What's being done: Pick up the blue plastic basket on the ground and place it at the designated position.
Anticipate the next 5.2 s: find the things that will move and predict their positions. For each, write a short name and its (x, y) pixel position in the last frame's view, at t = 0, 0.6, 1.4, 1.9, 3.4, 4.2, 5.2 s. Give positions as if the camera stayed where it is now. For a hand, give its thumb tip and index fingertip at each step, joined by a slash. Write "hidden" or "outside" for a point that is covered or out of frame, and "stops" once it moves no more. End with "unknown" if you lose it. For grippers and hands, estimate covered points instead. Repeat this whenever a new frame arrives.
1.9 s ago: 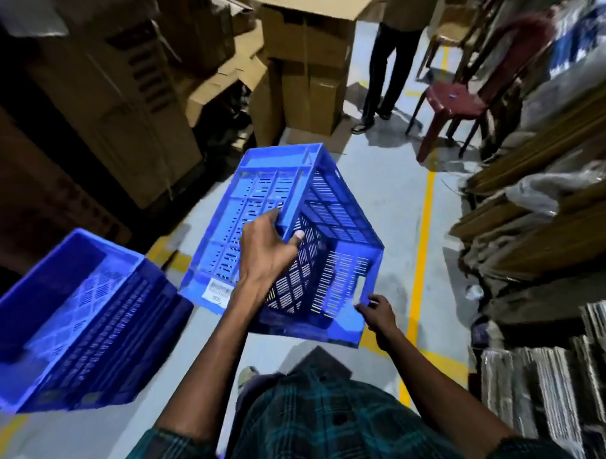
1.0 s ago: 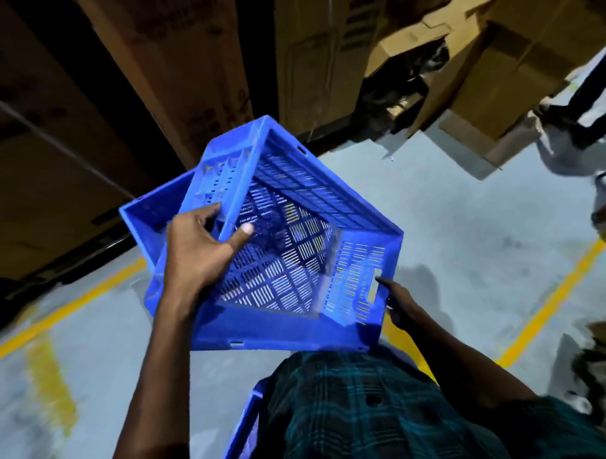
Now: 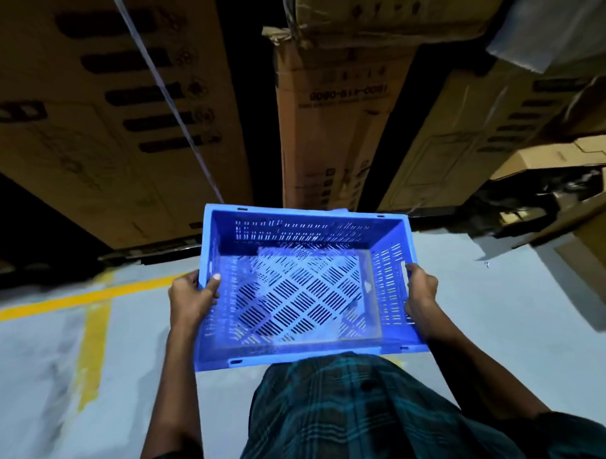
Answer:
blue plastic basket: (308, 287) (291, 247) (289, 233) (294, 238) (288, 240) (301, 240) (301, 240)
left hand: (217, 275)/(215, 280) (207, 243)/(206, 246) (218, 228)/(211, 224) (210, 238)/(211, 232) (214, 260)/(208, 249) (256, 290)/(250, 262) outside
right hand: (406, 265)/(401, 275) (360, 220)/(360, 223) (355, 213)/(359, 214) (363, 209)/(364, 213) (342, 238)/(356, 226) (319, 268)/(324, 254) outside

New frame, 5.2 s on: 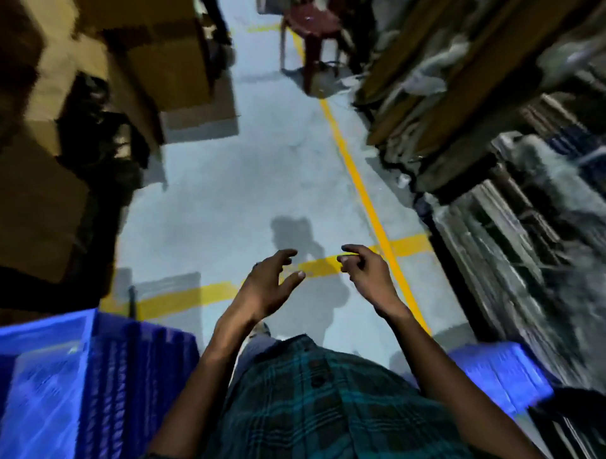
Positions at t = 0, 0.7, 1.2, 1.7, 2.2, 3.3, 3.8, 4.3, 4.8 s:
blue plastic basket: hidden (404, 442) (404, 442) (390, 454) outside outside outside outside (202, 448)
left hand: (302, 272)/(296, 250) (447, 290)/(452, 288) (391, 349)/(396, 351) unknown
right hand: (345, 260)/(341, 251) (441, 369)/(444, 367) (361, 405)/(360, 405) (351, 403)/(349, 399) (359, 425)/(356, 428) outside outside (257, 447)/outside (142, 329)/(123, 326)

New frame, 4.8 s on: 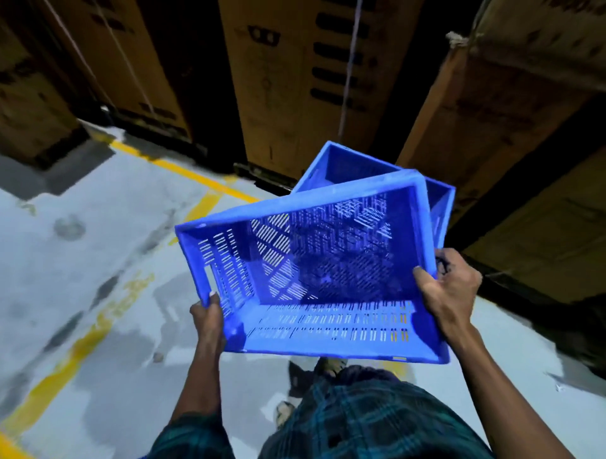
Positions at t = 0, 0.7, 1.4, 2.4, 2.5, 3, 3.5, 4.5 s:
blue plastic basket: (317, 270) (381, 182) (381, 150) (393, 162) (392, 163) (383, 157) stops
left hand: (213, 292)/(217, 303) (290, 148)/(276, 159) (323, 116)/(310, 127) (334, 132)/(320, 140) (333, 133)/(320, 140) (332, 135)/(311, 126) (381, 179)/(387, 163) (426, 279)/(441, 283)
right hand: (420, 269)/(427, 260) (484, 200)/(484, 202) (469, 173)/(476, 172) (478, 173)/(490, 172) (478, 174)/(490, 173) (476, 184)/(490, 175) (430, 192)/(441, 194) (454, 343)/(491, 342)

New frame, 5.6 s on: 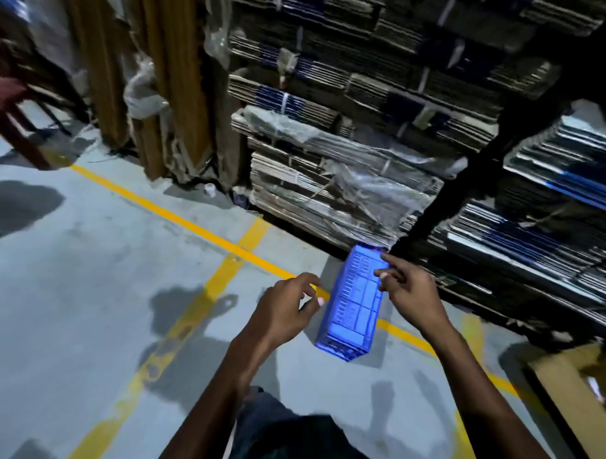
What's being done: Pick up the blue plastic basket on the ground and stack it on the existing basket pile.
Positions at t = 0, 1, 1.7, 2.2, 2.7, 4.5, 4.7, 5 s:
blue plastic basket: (354, 303) (354, 303) (360, 300) (361, 322) (362, 310) (243, 273) (164, 321) (120, 426)
left hand: (322, 297)/(321, 283) (372, 288)/(366, 289) (352, 319)/(338, 325) (360, 298)/(333, 296) (378, 300)/(348, 288) (281, 292)/(261, 325) (153, 429)/outside outside
right hand: (384, 276)/(380, 257) (414, 293)/(414, 290) (367, 320)/(370, 328) (372, 297)/(373, 309) (390, 279)/(382, 282) unknown

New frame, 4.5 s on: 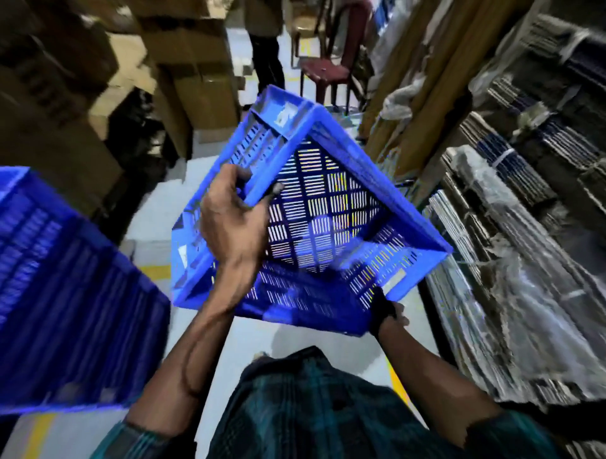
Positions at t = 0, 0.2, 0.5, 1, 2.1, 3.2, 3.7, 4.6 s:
blue plastic basket: (308, 218) (255, 216) (180, 230) (132, 251) (2, 142) outside outside outside
left hand: (270, 182)/(245, 184) (174, 172)/(152, 181) (55, 219)/(45, 239) (28, 326)/(20, 323) outside outside outside outside

